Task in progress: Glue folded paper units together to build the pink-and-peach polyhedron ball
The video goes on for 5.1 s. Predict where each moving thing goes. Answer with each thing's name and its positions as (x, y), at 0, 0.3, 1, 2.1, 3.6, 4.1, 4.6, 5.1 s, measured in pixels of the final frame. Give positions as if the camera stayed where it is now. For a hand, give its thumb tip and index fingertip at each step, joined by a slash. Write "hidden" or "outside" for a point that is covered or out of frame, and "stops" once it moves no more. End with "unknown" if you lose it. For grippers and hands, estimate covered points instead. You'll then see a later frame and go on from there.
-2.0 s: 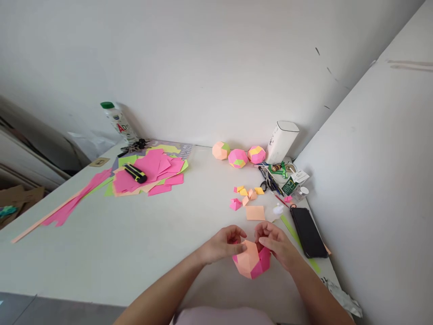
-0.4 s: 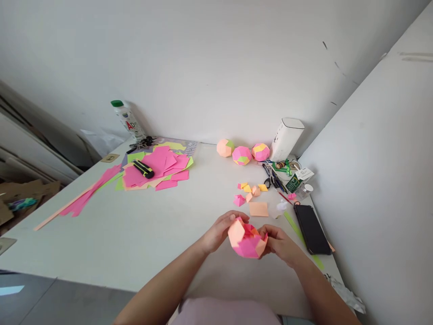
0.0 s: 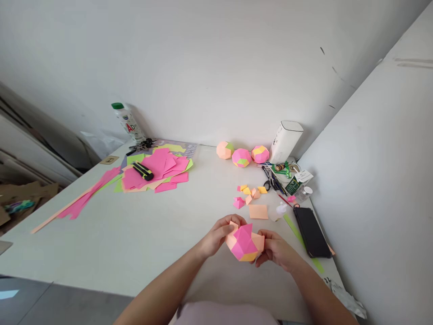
unfinished pink-and-peach paper polyhedron ball: (245, 244) (245, 246) (249, 257) (252, 258) (247, 262) stops
left hand: (236, 226)/(237, 231) (239, 228)/(233, 234) (249, 236)/(244, 243) (249, 238)/(246, 245) (249, 233)/(237, 245) stops
right hand: (255, 245)/(259, 244) (258, 243)/(257, 241) (253, 247)/(258, 247) (257, 243)/(261, 249) (252, 247)/(255, 255) (252, 247)/(253, 253) (252, 247)/(254, 256) (252, 247)/(252, 253)

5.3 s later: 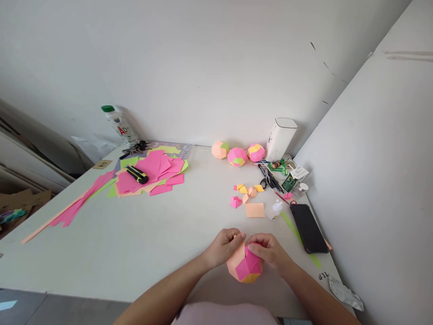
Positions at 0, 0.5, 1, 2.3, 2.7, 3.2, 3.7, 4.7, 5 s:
unfinished pink-and-peach paper polyhedron ball: (245, 262) (244, 263) (246, 267) (247, 266) (249, 260) (245, 236) (245, 242) stops
left hand: (246, 233)/(234, 245) (247, 236)/(237, 249) (248, 251)/(244, 253) (244, 257)/(240, 256) (246, 248)/(241, 250) (240, 226)/(244, 231) (246, 234)/(250, 236) (250, 245)/(251, 246) (246, 238)/(250, 240)
right hand: (248, 246)/(248, 253) (247, 248)/(250, 247) (249, 244)/(251, 246) (250, 237)/(250, 247) (252, 233)/(258, 246) (247, 252)/(253, 218) (245, 248)/(245, 222) (243, 253)/(243, 223) (251, 250)/(250, 220)

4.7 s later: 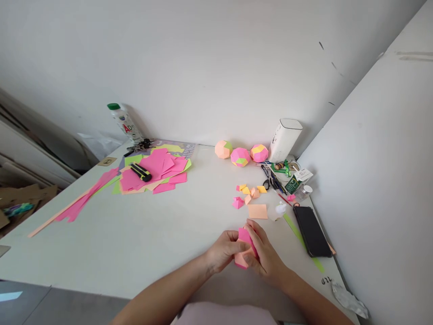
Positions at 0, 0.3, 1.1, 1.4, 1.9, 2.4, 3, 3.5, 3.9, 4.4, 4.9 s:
unfinished pink-and-peach paper polyhedron ball: (246, 247) (248, 245) (248, 243) (248, 242) (248, 242) (249, 244) (248, 245) (248, 245) (249, 248) (257, 253) (259, 244)
left hand: (253, 247)/(253, 248) (248, 240)/(252, 242) (246, 237)/(252, 241) (248, 242)/(255, 237) (249, 240)/(255, 239) (252, 247)/(255, 241) (254, 251)/(256, 244) (251, 254)/(255, 247) (248, 258)/(256, 246) (243, 239)/(254, 243) (256, 256)/(253, 250)
right hand: (246, 255)/(246, 224) (253, 252)/(253, 222) (259, 248)/(256, 221) (258, 244)/(256, 220) (257, 242)/(254, 221) (257, 238)/(253, 221) (255, 238)/(252, 223) (259, 237)/(253, 222) (266, 229)/(252, 224) (263, 223)/(251, 227) (265, 220)/(255, 227)

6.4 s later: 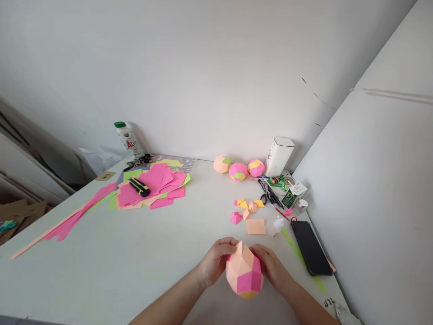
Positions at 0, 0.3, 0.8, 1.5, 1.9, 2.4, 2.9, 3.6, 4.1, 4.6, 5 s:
small translucent glue bottle: (277, 227) (277, 227) (277, 227) (277, 227) (277, 222) (267, 213) (271, 208) (248, 220) (242, 227) stops
left hand: (238, 250)/(236, 253) (237, 248)/(235, 252) (241, 248)/(235, 256) (245, 252)/(240, 261) (243, 249)/(239, 258) (243, 248)/(238, 255) (240, 239)/(239, 245) (238, 242)/(236, 249) stops
right hand: (252, 245)/(252, 261) (251, 246)/(254, 263) (252, 246)/(251, 264) (254, 251)/(259, 264) (269, 232)/(278, 228) (264, 220)/(273, 209) (271, 210)/(275, 204) (256, 217)/(252, 213) (244, 232)/(242, 223) (245, 229)/(245, 221) (247, 231)/(246, 221)

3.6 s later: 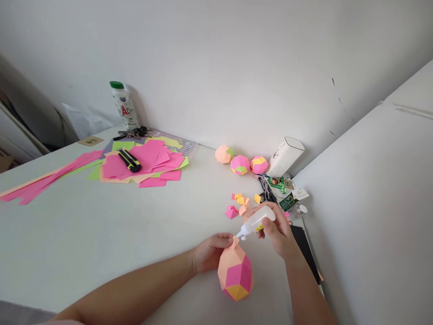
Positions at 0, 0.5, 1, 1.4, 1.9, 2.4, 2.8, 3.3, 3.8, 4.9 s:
small translucent glue bottle: (258, 220) (250, 227) (251, 223) (252, 225) (253, 225) (251, 226) (251, 226) (251, 229) stops
right hand: (264, 217)/(259, 213) (249, 232)/(246, 221) (250, 228)/(248, 220) (253, 231)/(251, 220) (256, 230)/(252, 220) (254, 233)/(251, 222) (255, 233)/(251, 222) (254, 235)/(250, 223) (254, 236)/(249, 224) (252, 240)/(248, 227)

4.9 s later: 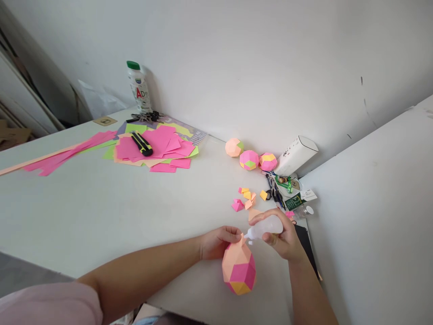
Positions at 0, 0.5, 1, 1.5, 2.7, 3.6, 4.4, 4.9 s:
small translucent glue bottle: (266, 227) (266, 227) (266, 222) (267, 221) (266, 223) (266, 226) (286, 223) (278, 225)
left hand: (244, 237)/(241, 242) (244, 238)/(241, 242) (245, 238)/(240, 242) (244, 239)/(239, 242) (243, 238)/(240, 242) (244, 238)/(240, 242) (240, 240)/(236, 242) (239, 244)/(236, 245)
right hand: (263, 236)/(258, 222) (264, 235)/(258, 222) (266, 225)/(259, 218) (267, 224)/(263, 216) (267, 228)/(260, 217) (267, 231)/(259, 221) (295, 220)/(286, 224) (268, 226)/(275, 220)

